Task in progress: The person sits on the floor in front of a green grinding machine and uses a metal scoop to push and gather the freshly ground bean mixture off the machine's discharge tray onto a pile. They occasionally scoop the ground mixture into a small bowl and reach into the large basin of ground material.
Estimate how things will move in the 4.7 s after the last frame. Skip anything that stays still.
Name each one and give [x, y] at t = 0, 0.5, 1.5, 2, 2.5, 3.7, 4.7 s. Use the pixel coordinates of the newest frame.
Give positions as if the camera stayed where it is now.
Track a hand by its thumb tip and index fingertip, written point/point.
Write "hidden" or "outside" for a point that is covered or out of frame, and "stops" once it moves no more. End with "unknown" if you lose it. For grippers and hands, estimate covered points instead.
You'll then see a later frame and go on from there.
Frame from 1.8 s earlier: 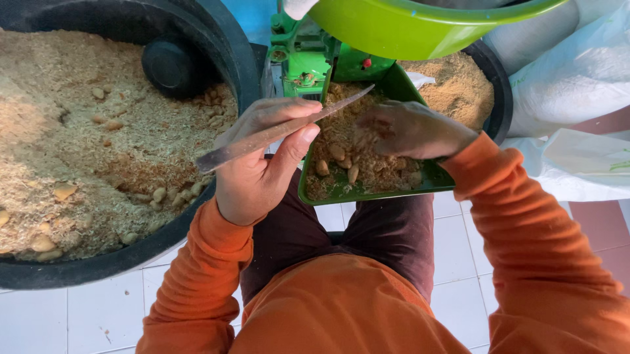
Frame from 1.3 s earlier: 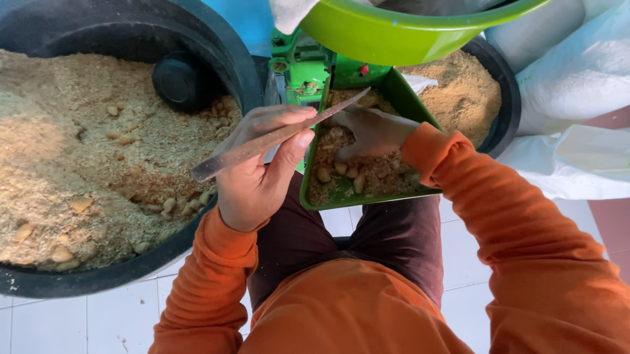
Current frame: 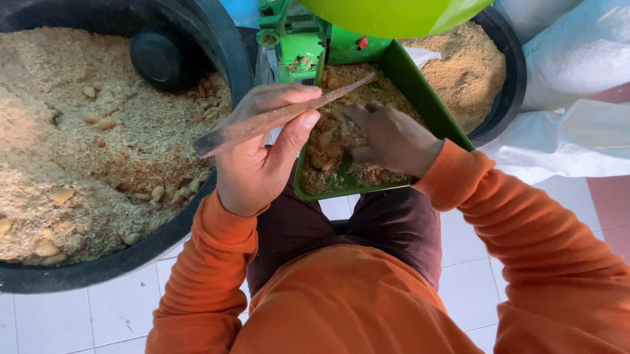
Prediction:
long wooden spatula: [278, 118] [285, 119] [461, 108] [415, 114] [457, 135] [500, 150] [436, 130]
left hand: [311, 117]/[310, 103] [319, 117]/[318, 102] [420, 130]/[431, 92] [360, 145]/[337, 115] [364, 133]/[342, 118] [341, 88]/[338, 88] [343, 143]/[342, 123]
right hand: [352, 155]/[343, 106] [371, 170]/[350, 154] [494, 135]/[530, 120] [436, 152]/[449, 145] [514, 168]/[534, 169] [572, 211]/[597, 205] [447, 162]/[467, 160]

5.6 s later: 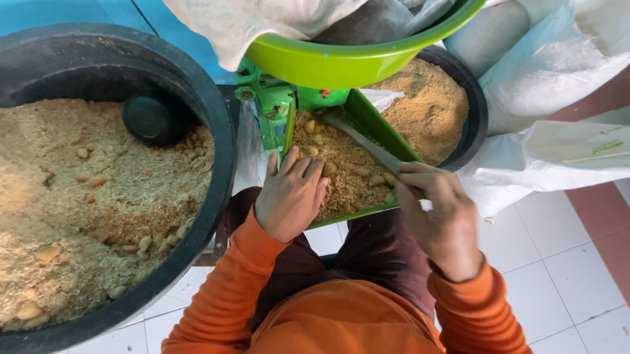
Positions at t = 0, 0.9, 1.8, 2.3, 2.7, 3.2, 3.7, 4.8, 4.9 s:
long wooden spatula: [379, 153] [350, 169] [455, 179] [376, 153] [367, 144] [367, 144] [409, 179] [431, 164] [455, 172]
left hand: [323, 182]/[319, 161] [326, 180]/[320, 163] [324, 184]/[319, 168] [323, 182]/[317, 166] [320, 182]/[309, 179] [304, 191]/[299, 191] [301, 165]/[294, 154] [314, 187]/[317, 169] [315, 188]/[318, 170]
right hand: [399, 184]/[406, 177] [369, 203]/[378, 198] [502, 214]/[524, 205] [394, 184]/[402, 178] [379, 169]/[385, 161] [377, 169]/[385, 163] [455, 210]/[475, 207] [477, 202]/[493, 196] [505, 217]/[524, 208]

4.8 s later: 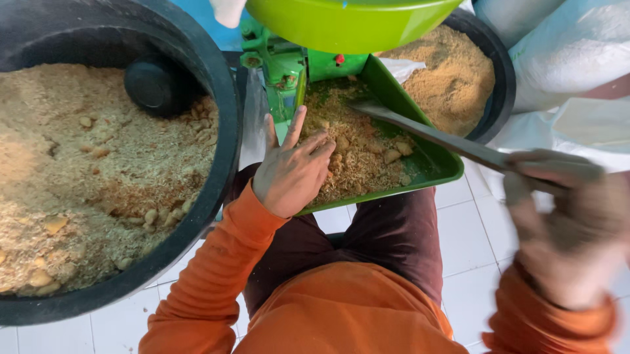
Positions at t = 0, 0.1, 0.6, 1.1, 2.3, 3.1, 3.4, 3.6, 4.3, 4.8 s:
long wooden spatula: [453, 144] [479, 153] [426, 143] [376, 120] [443, 135] [427, 134] [410, 130] [408, 127] [465, 148] [387, 126]
right hand: [500, 187]/[520, 182] [532, 205]/[555, 196] [450, 166]/[466, 168] [388, 155]/[395, 145] [494, 167]/[513, 165] [470, 173]/[492, 169] [435, 164]/[452, 162] [429, 155]/[444, 154] [520, 184]/[530, 183] [403, 156]/[414, 151]

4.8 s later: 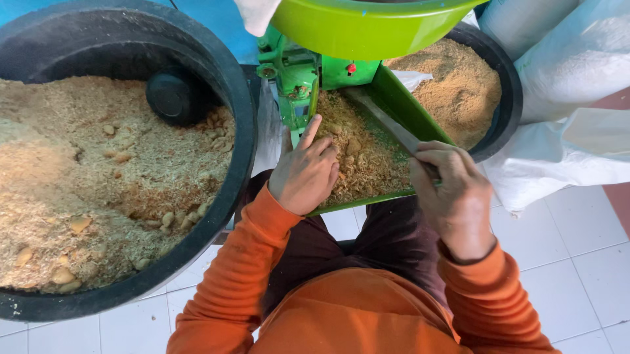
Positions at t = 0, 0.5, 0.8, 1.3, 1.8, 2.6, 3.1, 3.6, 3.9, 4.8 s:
long wooden spatula: [398, 131] [408, 124] [396, 133] [488, 150] [531, 166] [546, 168] [536, 176] [446, 137] [431, 128] [453, 166]
left hand: [334, 167]/[331, 154] [337, 168]/[335, 151] [337, 168]/[334, 151] [345, 174]/[341, 159] [352, 160]/[378, 148] [381, 169]/[413, 164] [340, 155]/[362, 136] [319, 172]/[314, 163] [310, 190]/[305, 188] [348, 102]/[346, 101]
right hand: [414, 160]/[424, 155] [440, 155]/[450, 151] [421, 166]/[429, 157] [524, 209]/[545, 203] [532, 280]/[552, 275] [548, 277]/[566, 272] [546, 269]/[563, 264] [481, 172]/[501, 165] [456, 156]/[473, 151] [494, 200]/[513, 211]

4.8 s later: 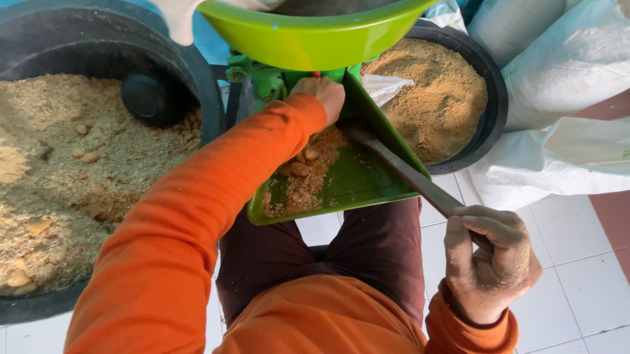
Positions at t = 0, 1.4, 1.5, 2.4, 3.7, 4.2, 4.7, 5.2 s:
long wooden spatula: [413, 177] [416, 186] [415, 186] [357, 132] [330, 154] [338, 145] [358, 147] [342, 133]
left hand: [326, 107]/[325, 106] [322, 104]/[325, 106] [322, 105]/[326, 107] [188, 244]/[196, 234] [281, 191]/[283, 173] [317, 169]/[314, 150] stops
right hand: [452, 213]/[469, 225] [444, 224]/[465, 227] [444, 224]/[463, 229] [372, 163]/[380, 158] [363, 183]/[378, 189] [380, 181]/[401, 186] [403, 160]/[433, 167] [393, 138]/[424, 142]

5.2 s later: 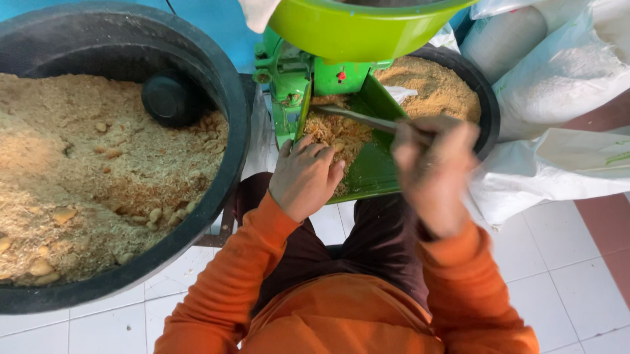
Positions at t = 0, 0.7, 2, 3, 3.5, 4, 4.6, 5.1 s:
long wooden spatula: [374, 122] [336, 152] [341, 148] [381, 118] [368, 97] [351, 99] [348, 111] [352, 121]
left hand: [339, 165]/[331, 152] [330, 172]/[326, 156] [338, 167]/[328, 170] [336, 168]/[332, 167] [342, 168]/[332, 167] [347, 173]/[337, 173] stops
right hand: [421, 126]/[451, 128] [346, 197]/[348, 199] [375, 216]/[351, 204] [424, 114]/[450, 109] [515, 111]/[422, 138] [399, 94]/[409, 121] [388, 130]/[400, 151] [364, 160]/[372, 159]

